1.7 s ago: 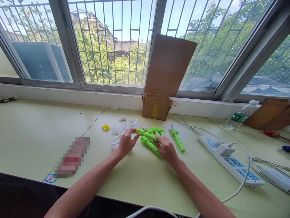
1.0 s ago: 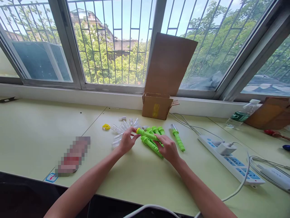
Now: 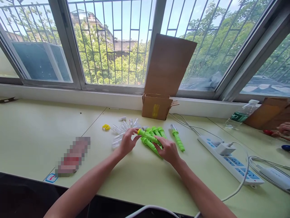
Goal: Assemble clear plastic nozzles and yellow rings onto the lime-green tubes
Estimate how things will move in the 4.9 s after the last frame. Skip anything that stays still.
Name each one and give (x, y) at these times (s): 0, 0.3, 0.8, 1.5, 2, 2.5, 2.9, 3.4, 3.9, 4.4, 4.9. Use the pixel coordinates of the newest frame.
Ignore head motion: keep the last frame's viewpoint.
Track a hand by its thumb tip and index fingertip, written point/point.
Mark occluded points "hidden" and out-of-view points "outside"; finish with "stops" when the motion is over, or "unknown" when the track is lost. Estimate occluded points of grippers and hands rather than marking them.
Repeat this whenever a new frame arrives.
lime-green tube: (150, 137) (150, 140) (149, 159) (151, 159) stops
yellow ring: (139, 131) (139, 131) (145, 140) stops
left hand: (141, 136)/(138, 135) (140, 135)/(139, 131) (146, 142)/(148, 138) (148, 143)/(146, 137) (148, 143)/(147, 136) (147, 144)/(145, 139) (145, 144)/(142, 140) (145, 145)/(144, 140) (145, 144)/(144, 141) (146, 144)/(146, 143) (148, 147)/(146, 142)
right hand: (154, 144)/(153, 138) (151, 146)/(150, 138) (144, 149)/(146, 137) (145, 149)/(146, 137) (145, 149)/(146, 139) (144, 150)/(144, 138) (144, 151)/(144, 140) (145, 151)/(144, 139) (144, 151)/(144, 140) (145, 150)/(145, 140) (147, 147)/(146, 139)

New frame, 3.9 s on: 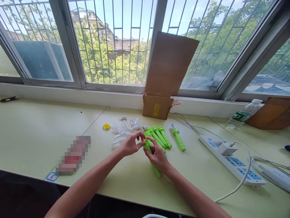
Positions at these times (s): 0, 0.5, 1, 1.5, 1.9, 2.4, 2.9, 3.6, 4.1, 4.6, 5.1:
lime-green tube: (152, 158) (153, 159) (153, 158) (153, 159) (154, 158) (155, 157) (155, 158) (158, 157) (159, 157) (165, 152) (156, 154)
yellow ring: (145, 140) (146, 141) (146, 139) (145, 141) (145, 141) (146, 140) (146, 140) (148, 139) (149, 139) (157, 132) (148, 137)
left hand: (146, 144)/(144, 141) (146, 144)/(146, 142) (149, 146)/(146, 141) (151, 148)/(147, 143) (152, 150)/(147, 143) (152, 148)/(146, 140) (152, 149)/(145, 141) (152, 145)/(147, 140) (150, 144)/(147, 140) (153, 151)/(152, 138) (146, 142)/(146, 138)
right hand: (145, 150)/(145, 139) (145, 149)/(146, 139) (147, 146)/(146, 138) (144, 151)/(144, 140) (145, 150)/(144, 139) (145, 149)/(145, 138) (146, 150)/(144, 139) (150, 147)/(147, 141) (150, 147)/(148, 141) (158, 141)/(154, 138) (151, 145)/(147, 140)

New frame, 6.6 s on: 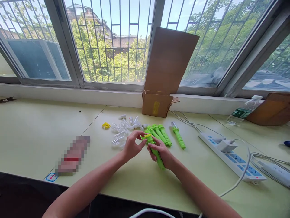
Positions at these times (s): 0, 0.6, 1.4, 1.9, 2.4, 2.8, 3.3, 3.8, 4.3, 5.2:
lime-green tube: (156, 153) (155, 155) (155, 154) (155, 152) (150, 145) stops
yellow ring: (148, 136) (147, 138) (146, 137) (145, 135) (143, 133) stops
left hand: (146, 140)/(145, 136) (147, 141)/(146, 137) (149, 145)/(148, 137) (150, 146)/(144, 136) (147, 140)/(140, 135) (148, 140)/(140, 136) (148, 140)/(140, 136) (148, 140)/(141, 136) (147, 139)/(139, 138) (145, 138)/(140, 137)
right hand: (149, 144)/(145, 136) (148, 146)/(144, 138) (148, 143)/(149, 140) (150, 141)/(148, 139) (146, 144)/(146, 138) (146, 145)/(145, 138) (147, 145)/(144, 141) (148, 144)/(147, 144) (150, 144)/(150, 145) (148, 141)/(147, 146)

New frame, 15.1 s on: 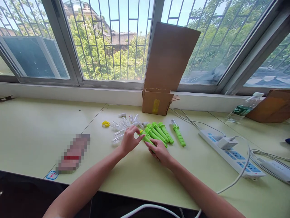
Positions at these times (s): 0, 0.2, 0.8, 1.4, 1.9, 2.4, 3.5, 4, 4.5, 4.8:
right hand: (146, 142)/(149, 148) (146, 142)/(148, 148) (145, 143)/(148, 148) (146, 145)/(145, 143) (145, 145)/(144, 142) (145, 144)/(146, 147) (146, 143)/(148, 147) stops

